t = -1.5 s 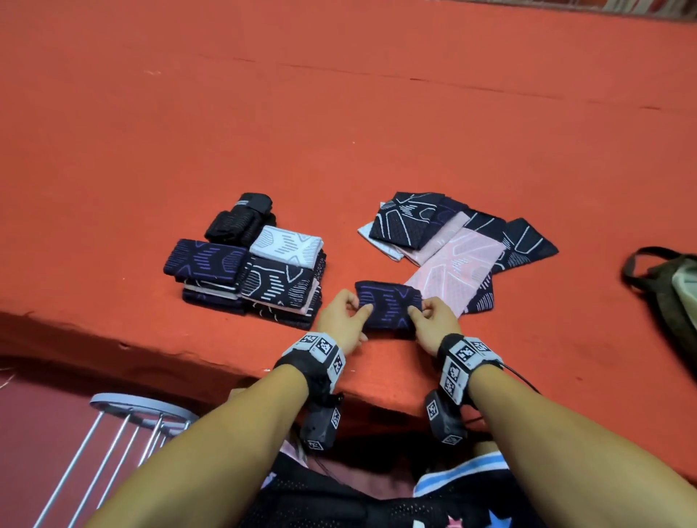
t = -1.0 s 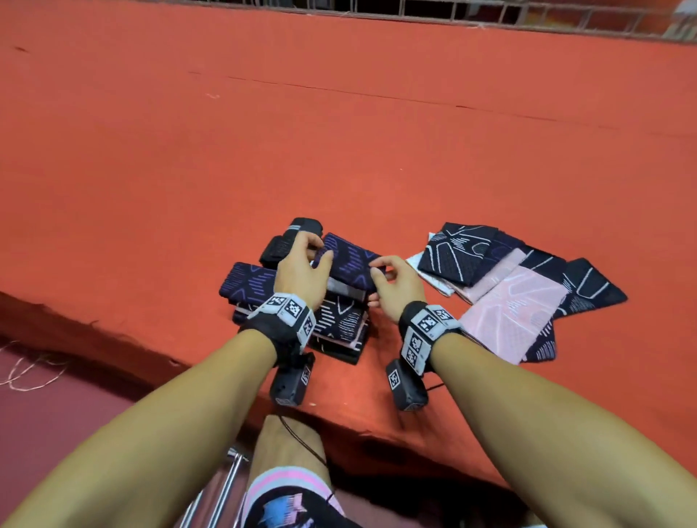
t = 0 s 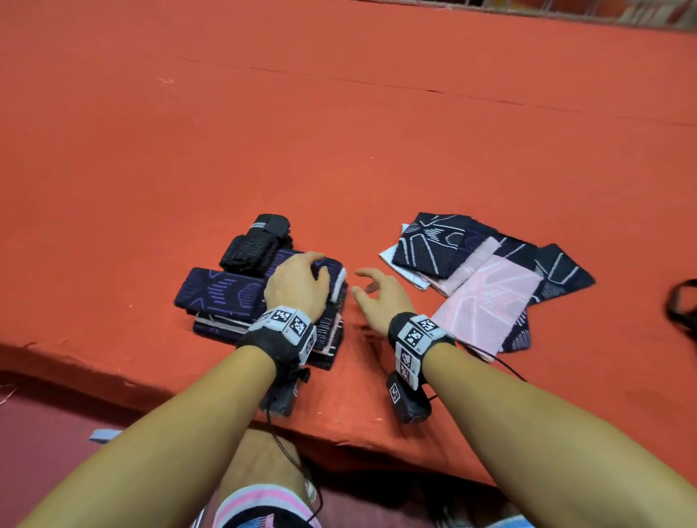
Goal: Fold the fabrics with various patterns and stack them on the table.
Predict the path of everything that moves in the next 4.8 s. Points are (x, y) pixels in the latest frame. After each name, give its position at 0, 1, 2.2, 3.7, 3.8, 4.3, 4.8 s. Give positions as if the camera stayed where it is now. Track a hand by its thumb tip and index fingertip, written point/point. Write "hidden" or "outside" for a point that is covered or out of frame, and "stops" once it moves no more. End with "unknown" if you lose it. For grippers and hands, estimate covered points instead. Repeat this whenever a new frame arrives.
navy fabric with purple pattern: (325, 269) (306, 271) stops
pink patterned fabric: (489, 304) (485, 308) (444, 331) (439, 349) (440, 349) (440, 341) (438, 353)
left hand: (324, 262)/(321, 250) (443, 322)/(441, 303) (409, 361)/(411, 362) (409, 362)/(405, 362) (417, 364)/(416, 361) (413, 361)/(410, 353) (414, 354)/(409, 360)
right hand: (354, 285)/(355, 270) (493, 341)/(500, 323) (472, 369)/(462, 361) (456, 375)/(458, 355) (454, 381)/(457, 353) (465, 358)/(467, 379) (459, 368)/(460, 367)

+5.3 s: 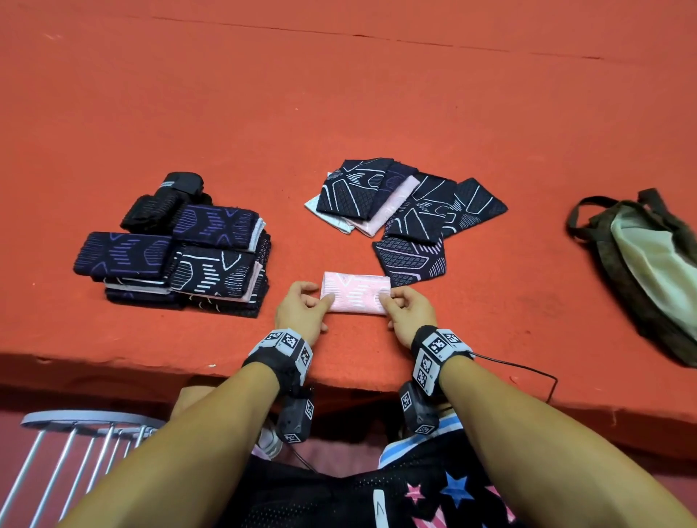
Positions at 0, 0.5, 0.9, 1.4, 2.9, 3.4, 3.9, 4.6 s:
pink patterned fabric: (356, 293) (354, 296) (347, 285) (210, 250) (241, 265) (177, 251) (208, 263) (208, 263)
left hand: (329, 293)/(320, 289) (339, 290)/(325, 297) (326, 282)/(310, 281) (172, 248)/(164, 248) (224, 257)/(230, 225) (237, 239)/(247, 206) (342, 245)/(353, 234) (404, 232)/(406, 221)
right hand: (383, 294)/(385, 297) (373, 294)/(387, 299) (367, 290)/(382, 274) (233, 255)/(229, 246) (236, 283)/(224, 258) (256, 258)/(251, 237) (366, 241)/(368, 229) (423, 230)/(427, 220)

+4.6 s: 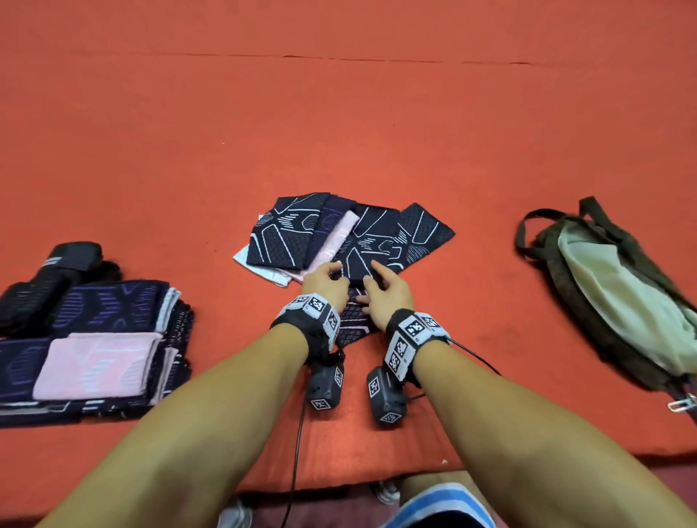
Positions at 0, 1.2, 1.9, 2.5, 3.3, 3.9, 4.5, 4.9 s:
black fabric with white lines: (371, 245) (271, 317) (286, 333) (283, 342) (286, 348) (285, 342) (288, 359) (289, 358)
left hand: (345, 279)/(347, 265) (235, 328)/(244, 316) (248, 375)/(263, 357) (256, 373)/(259, 377) (260, 396)/(264, 365) (254, 372)/(256, 375) (259, 374)/(257, 375) (256, 363)/(256, 371)
right hand: (365, 276)/(370, 262) (282, 328)/(266, 291) (324, 369)/(305, 352) (300, 373)/(300, 373) (300, 387)/(300, 363) (304, 367)/(302, 369) (307, 362)/(309, 365) (308, 352)/(317, 358)

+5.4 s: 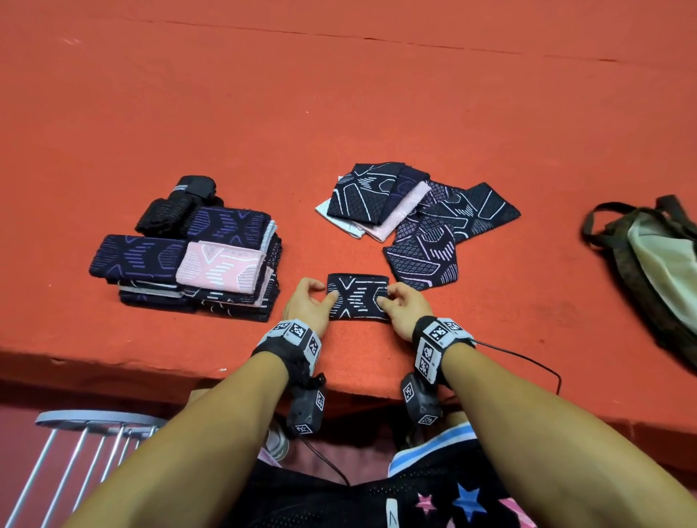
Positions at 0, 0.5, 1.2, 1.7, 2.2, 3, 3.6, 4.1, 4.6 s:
black fabric with white lines: (357, 296) (352, 287) (317, 257) stops
black fabric with white lines: (364, 193) (364, 193) (364, 193) (363, 189) (374, 202) (383, 261) (382, 286) stops
left hand: (337, 289)/(325, 290) (339, 269)/(326, 281) (317, 266)/(322, 249) (337, 244)/(345, 236) (345, 259)/(341, 221) (365, 279)/(366, 288) (354, 302)/(351, 300) (352, 303)/(361, 296) (355, 310)/(359, 291)
right hand: (377, 298)/(381, 300) (366, 283)/(380, 297) (333, 253)/(345, 248) (369, 210)/(378, 212) (396, 230)/(385, 220) (413, 301)/(401, 279) (407, 305)/(402, 312) (408, 303)/(407, 302) (399, 322)/(400, 300)

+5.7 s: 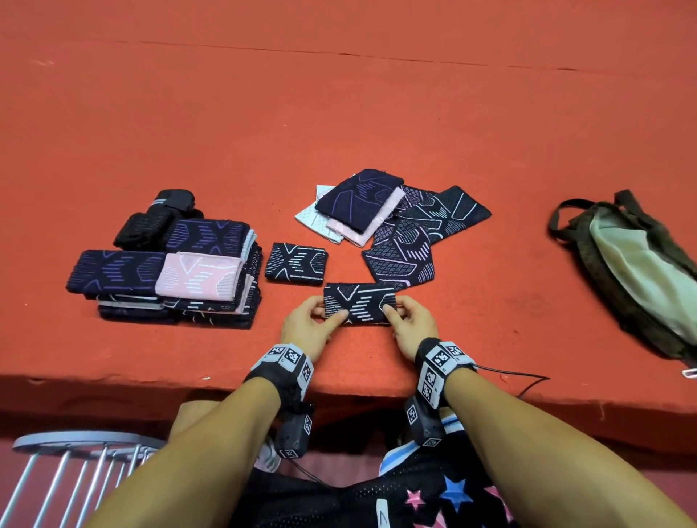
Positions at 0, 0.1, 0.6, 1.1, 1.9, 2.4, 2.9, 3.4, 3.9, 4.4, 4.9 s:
black fabric with white lines: (359, 304) (360, 302) (361, 303) (361, 304) (296, 259) (300, 260) (287, 261) stops
navy fabric with purple pattern: (359, 198) (359, 198) (359, 198) (359, 198) (359, 198) (359, 198) (352, 184) (370, 211) (378, 259) (372, 265) (366, 296)
left hand: (343, 310)/(337, 305) (343, 315)/(335, 300) (337, 302)/(324, 297) (339, 302)/(330, 308) (287, 258)/(277, 245) (294, 263)/(290, 244) (319, 244)/(325, 237) (342, 269)/(341, 233) (357, 304)/(361, 277) (343, 296)/(348, 285) (331, 303)/(333, 310)
right hand: (384, 304)/(382, 303) (385, 302)/(383, 304) (383, 305)/(392, 307) (382, 306)/(394, 307) (312, 263)/(306, 257) (309, 256)/(306, 249) (351, 221)/(352, 211) (396, 243)/(384, 236) (413, 287)/(393, 279) (396, 290)/(393, 294) (393, 303)/(393, 308)

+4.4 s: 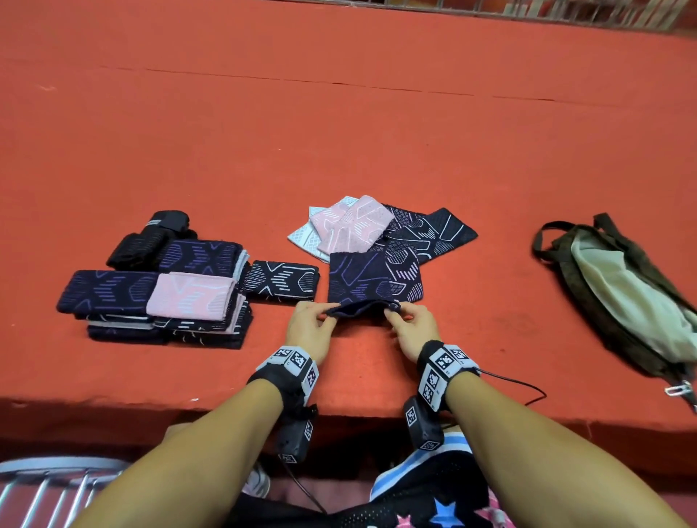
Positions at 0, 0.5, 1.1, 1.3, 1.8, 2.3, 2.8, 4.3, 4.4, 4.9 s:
navy fabric with purple pattern: (360, 285) (354, 314) (354, 312) (353, 312) (353, 306) (356, 316) (351, 323) (289, 276) (292, 276) (280, 272)
left hand: (334, 315)/(339, 305) (322, 323)/(323, 330) (328, 331)/(331, 320) (328, 326)/(330, 315) (328, 328)/(327, 313) (337, 330)/(330, 322) (324, 318)/(317, 320) (285, 280)/(280, 268) (284, 282)/(279, 269) (362, 256)/(365, 248)
right hand: (386, 310)/(382, 313) (383, 322)/(383, 327) (383, 318)/(393, 321) (382, 324)/(382, 311) (376, 330)/(370, 317) (383, 311)/(378, 317) (372, 320)/(382, 324) (299, 281)/(302, 278) (299, 281)/(300, 276) (399, 265)/(399, 257)

